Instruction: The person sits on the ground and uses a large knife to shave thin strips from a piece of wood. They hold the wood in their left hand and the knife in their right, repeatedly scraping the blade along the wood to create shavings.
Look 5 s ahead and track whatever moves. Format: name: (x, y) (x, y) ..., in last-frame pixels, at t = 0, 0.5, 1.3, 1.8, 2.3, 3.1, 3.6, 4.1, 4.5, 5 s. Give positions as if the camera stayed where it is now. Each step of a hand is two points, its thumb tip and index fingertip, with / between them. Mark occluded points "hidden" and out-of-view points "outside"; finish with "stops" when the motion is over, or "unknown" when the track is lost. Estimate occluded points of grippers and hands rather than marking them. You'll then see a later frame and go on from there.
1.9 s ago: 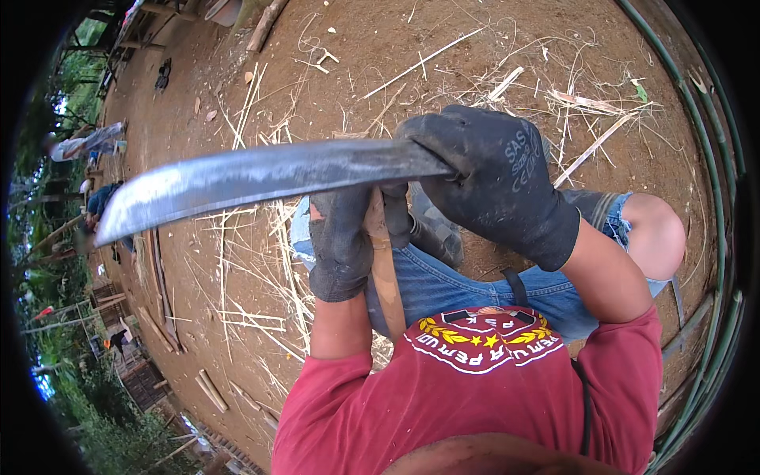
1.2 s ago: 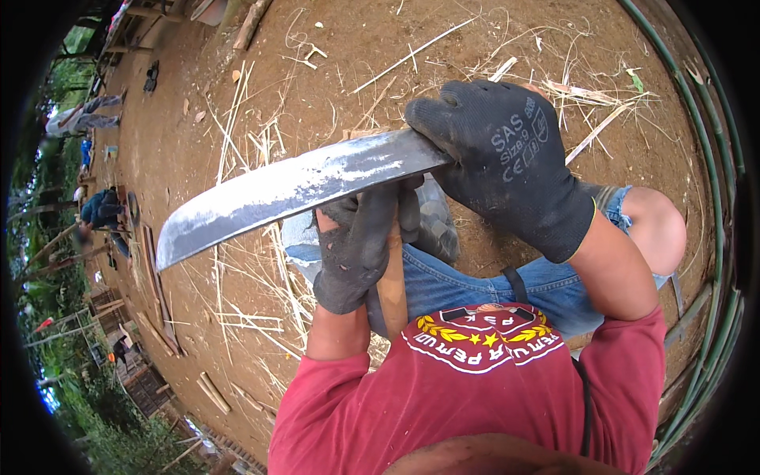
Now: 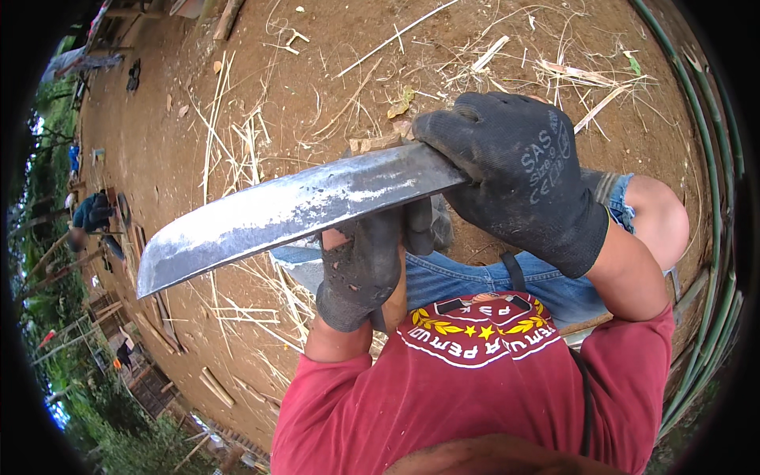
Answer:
machete with wooden handle: (350, 190) (350, 180) (348, 88) (349, 196) (347, 192) (330, 231) (337, 206) (508, 2) (349, 74) (454, 8)
flat bamboo strip: (398, 261) (402, 264) (389, 254) (398, 249) (398, 250) (385, 268) (392, 259) (382, 267) (382, 257) (386, 255)
left hand: (365, 197)/(413, 164) (390, 172)/(417, 159) (352, 177)/(405, 158) (356, 203)/(391, 172) (355, 199)/(405, 189) (341, 218)/(382, 185) (375, 204)/(404, 208) (357, 186)/(392, 180) (349, 175)/(388, 145) (367, 180)/(405, 146)
right hand: (444, 170)/(425, 126) (440, 158)/(434, 130) (471, 114)/(471, 107) (439, 196)/(449, 159) (431, 168)/(433, 140) (427, 208)/(414, 158) (432, 192)/(414, 142) (528, 53)/(530, 49) (461, 119)/(459, 107) (480, 94)/(466, 85)

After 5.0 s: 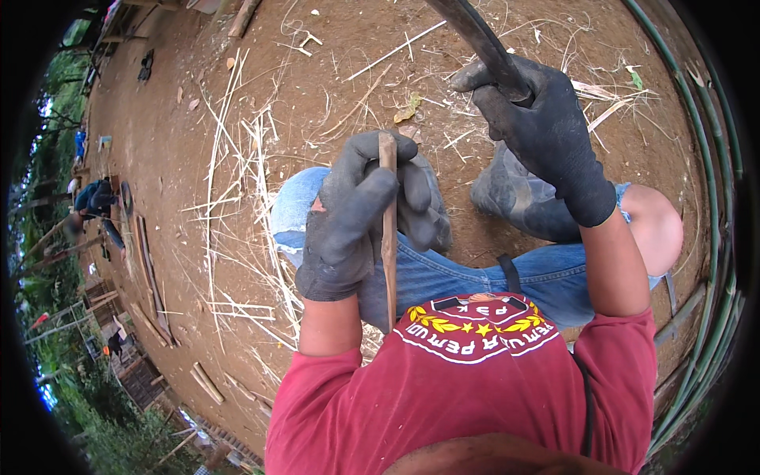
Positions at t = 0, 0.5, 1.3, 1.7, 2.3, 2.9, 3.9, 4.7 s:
machete with wooden handle: (463, 18) (420, 39) (353, 211) (358, 224) (405, 62) (364, 195) (463, 30) (353, 170)
flat bamboo strip: (389, 235) (394, 246) (397, 246) (402, 252) (399, 241) (407, 242) (400, 244) (406, 238)
left hand: (377, 161)/(412, 138) (411, 167)/(411, 162) (383, 192)/(422, 174) (397, 201)/(430, 180) (401, 158)/(421, 157) (416, 188)/(425, 172) (400, 155)/(419, 157) (406, 175)/(416, 159)
right hand: (482, 96)/(470, 88) (465, 136)/(453, 125) (432, 204)/(441, 159) (444, 189)/(430, 152) (470, 140)/(459, 130) (443, 192)/(447, 160) (491, 103)/(489, 105) (440, 176)/(443, 153)

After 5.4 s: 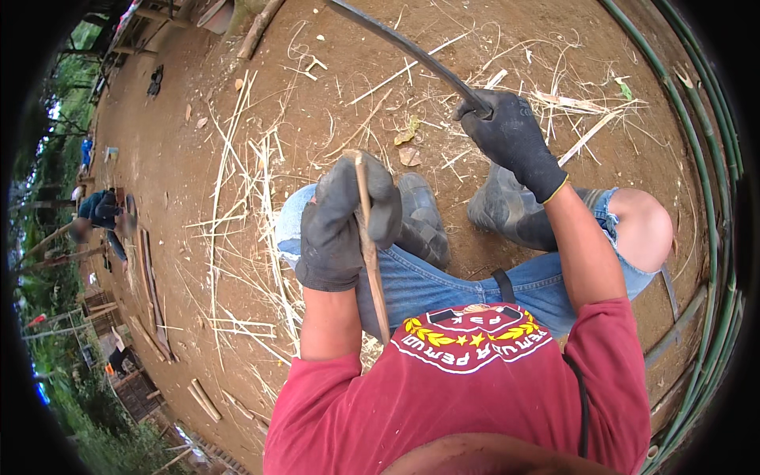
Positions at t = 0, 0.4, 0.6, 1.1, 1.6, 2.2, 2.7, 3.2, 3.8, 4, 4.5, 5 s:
machete with wooden handle: (432, 64) (437, 44) (455, 44) (482, 29) (505, 28) (498, 39) (474, 40) (468, 47) (451, 61) (453, 39) outside hidden
flat bamboo strip: (368, 249) (359, 286) (394, 256) (407, 255) (430, 241) (416, 246) (416, 248) (421, 248) (415, 249) (426, 242) (432, 265) (432, 258)
left hand: (335, 162)/(373, 189) (285, 178)/(358, 205) (365, 150)/(422, 170) (403, 153)/(440, 152) (484, 135)/(483, 105) (438, 132)/(432, 136) (426, 121)/(429, 136) (441, 131)/(443, 124) (425, 126)/(436, 133) (458, 136)/(450, 136) (479, 181)/(477, 154) (463, 155)/(485, 137)
right hand: (464, 116)/(466, 112) (473, 120)/(463, 118) (471, 110)/(463, 109) (482, 90)/(471, 88) (495, 80)/(483, 76) (488, 90)/(477, 88) (469, 92)/(463, 115) (455, 113)/(457, 122) (440, 114)/(455, 135) (445, 87)/(456, 105) outside outside

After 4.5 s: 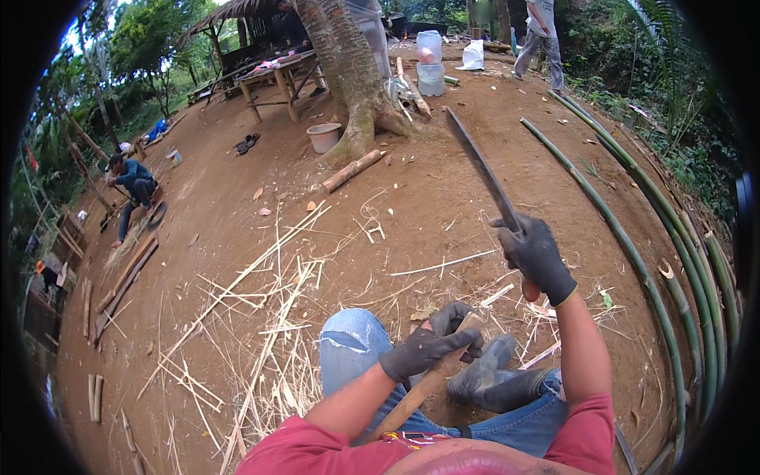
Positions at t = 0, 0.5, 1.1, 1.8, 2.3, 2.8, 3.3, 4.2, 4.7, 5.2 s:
machete with wooden handle: (498, 192) (570, 168) (539, 180) (536, 180) (529, 177) (516, 212) (500, 248) (544, 241) (538, 225) (544, 223)
flat bamboo strip: (429, 380) (429, 376) (432, 376) (433, 375) (435, 374) (436, 365) (436, 359) (433, 364) (423, 378) (428, 368)
left hand: (475, 332)/(477, 321) (471, 316)/(484, 313) (460, 308)/(475, 318) (461, 309)/(484, 317) (457, 308)/(480, 319) (444, 315)/(471, 317) (443, 311)/(470, 295) (443, 314)/(464, 304) (461, 315)/(462, 318) (453, 305)/(470, 309)
right hand: (502, 231)/(498, 228) (560, 218)/(552, 203) (548, 230)/(545, 213) (548, 230)/(546, 214) (546, 233)/(543, 213) (545, 231)/(544, 218) (486, 290)/(488, 298) (523, 261)/(519, 272) (523, 257)/(516, 269) (527, 257)/(519, 265)

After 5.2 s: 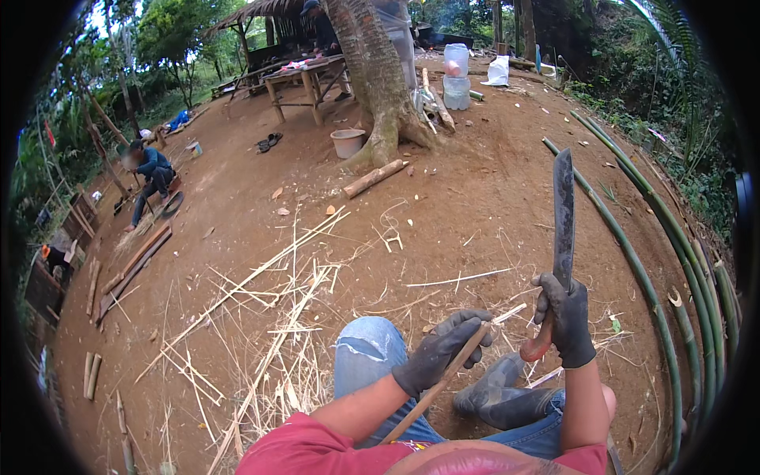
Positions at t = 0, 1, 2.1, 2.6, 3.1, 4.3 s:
machete with wooden handle: (564, 247) (559, 251) (553, 256) (560, 261) (557, 285) (554, 296)
left hand: (472, 321)/(488, 326) (480, 332)/(486, 338) (479, 328)/(484, 341) (460, 338)/(492, 363) (458, 341)/(487, 361) (484, 352)/(483, 348)
right hand: (546, 279)/(538, 286) (543, 281)/(535, 290) (539, 283)/(532, 293) (542, 281)/(536, 292) (542, 279)/(534, 290) (533, 290)/(529, 297)

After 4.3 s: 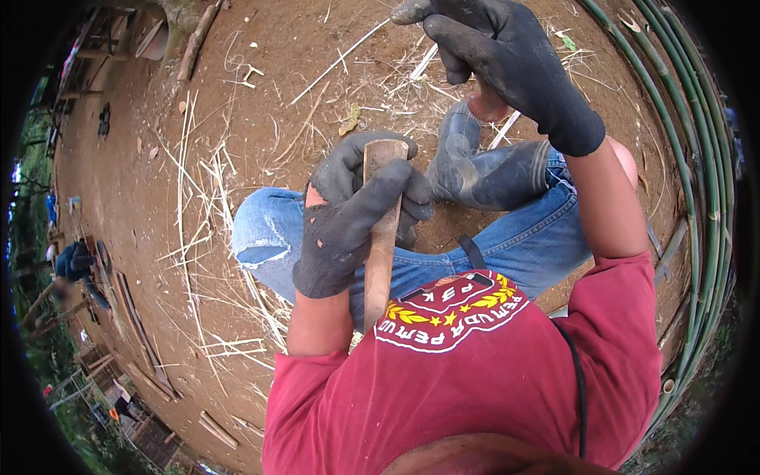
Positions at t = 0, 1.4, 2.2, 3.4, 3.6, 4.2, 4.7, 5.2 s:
machete with wooden handle: (475, 18) (435, 78) (467, 60) (461, 62) (461, 60) (378, 141) (362, 219) (353, 223)
flat bamboo strip: (382, 235) (385, 223) (379, 256) (386, 251) (382, 255) (393, 249) (394, 245) (389, 253)
left hand: (400, 168)/(400, 151) (388, 149)/(396, 148) (388, 162)/(408, 146) (397, 150)/(429, 152) (404, 159)/(420, 155) (401, 185)/(420, 184) (398, 205)/(411, 189) (373, 216)/(395, 204)
right hand: (428, 21)/(428, 34) (424, 132)/(424, 144) (462, 94)/(452, 111) (457, 99)/(451, 112) (454, 98)/(448, 113) (452, 173)/(443, 145) (427, 212)/(417, 170) (418, 212)/(415, 181)

